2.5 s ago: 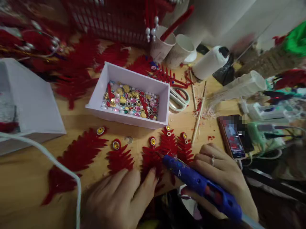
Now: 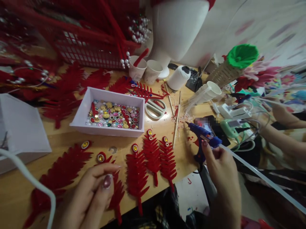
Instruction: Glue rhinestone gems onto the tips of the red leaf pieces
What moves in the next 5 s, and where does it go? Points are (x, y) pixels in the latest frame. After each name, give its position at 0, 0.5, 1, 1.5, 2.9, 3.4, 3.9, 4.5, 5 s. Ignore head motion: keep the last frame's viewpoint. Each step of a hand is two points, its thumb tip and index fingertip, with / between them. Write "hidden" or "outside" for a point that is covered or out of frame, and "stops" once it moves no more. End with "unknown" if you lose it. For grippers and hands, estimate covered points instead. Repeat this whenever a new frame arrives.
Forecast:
left hand: (102, 174)/(118, 170) (96, 166)/(136, 158) (122, 191)/(132, 185) (127, 182)/(136, 181) (124, 180)/(133, 186) (125, 183)/(135, 184) (126, 182)/(134, 185) (125, 191)/(135, 179) (116, 190)/(111, 170)
right hand: (202, 143)/(210, 157) (141, 187)/(138, 187) (147, 163)/(141, 165) (141, 155)/(137, 159) (140, 172)/(137, 156) (143, 172)/(139, 157) (141, 172)/(136, 158) (173, 161)/(172, 164) (191, 138)/(195, 141)

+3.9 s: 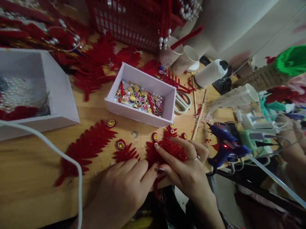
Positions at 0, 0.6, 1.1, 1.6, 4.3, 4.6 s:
blue hot glue gun: (227, 143) (227, 143) (226, 140) (211, 196) (227, 145) (227, 145)
red pipe-cleaner leaf: (126, 155) (126, 155) (126, 155) (129, 160) stops
left hand: (149, 169)/(153, 173) (146, 177)/(155, 168) (136, 173)/(133, 154) (127, 180)/(132, 172) (126, 178)/(128, 169) (133, 191)/(144, 164)
right hand: (163, 163)/(157, 148) (194, 159)/(195, 162) (212, 140)/(214, 144) (209, 222)/(194, 183) (231, 167)/(229, 173) unknown

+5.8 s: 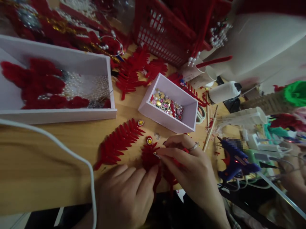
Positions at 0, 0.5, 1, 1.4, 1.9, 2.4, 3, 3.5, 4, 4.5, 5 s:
red pipe-cleaner leaf: (120, 141) (120, 141) (120, 141) (120, 141) (120, 141) (120, 141) (120, 141) (120, 141) (120, 141) (120, 141) (126, 136)
red pipe-cleaner leaf: (150, 158) (150, 158) (150, 158) (150, 158) (150, 158) (150, 158) (150, 158) (148, 160) (145, 167) (173, 167) (173, 167)
red pipe-cleaner leaf: (173, 158) (173, 158) (173, 158) (173, 158) (173, 158) (173, 158) (173, 158) (173, 158) (173, 158) (189, 163) (184, 149)
small round rhinestone gem: (155, 153) (151, 148) (150, 148) (150, 147) (149, 145) (149, 147) (151, 148) (147, 145) (137, 150) (158, 150) (175, 149)
left hand: (149, 179)/(157, 172) (151, 176)/(157, 166) (150, 177)/(151, 183) (150, 177)/(156, 169) (151, 176)/(154, 173) (150, 177)/(155, 172) (150, 172)/(155, 163) (153, 173)/(147, 169) (146, 177)/(143, 179) (216, 162)/(210, 163) (140, 144)/(127, 127)
right hand: (163, 152)/(157, 154) (160, 147)/(158, 149) (157, 171)/(152, 153) (164, 178)/(153, 149) (158, 173)/(150, 148) (159, 175)/(151, 151) (186, 180)/(169, 149) (212, 191)/(197, 182) (227, 204)/(210, 196) (231, 198)/(216, 195) (241, 186)/(234, 196)

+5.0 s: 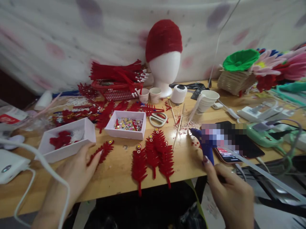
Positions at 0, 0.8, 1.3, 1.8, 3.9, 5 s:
blue hot glue gun: (207, 141) (167, 149) (134, 154) (131, 153) (198, 145) (198, 145)
red pipe-cleaner leaf: (101, 153) (119, 166) (117, 160) stops
left hand: (100, 151)/(97, 146) (105, 169)/(106, 177) (108, 165)/(117, 163) (111, 167)/(119, 163) (106, 172)/(111, 176) (103, 164)/(111, 160)

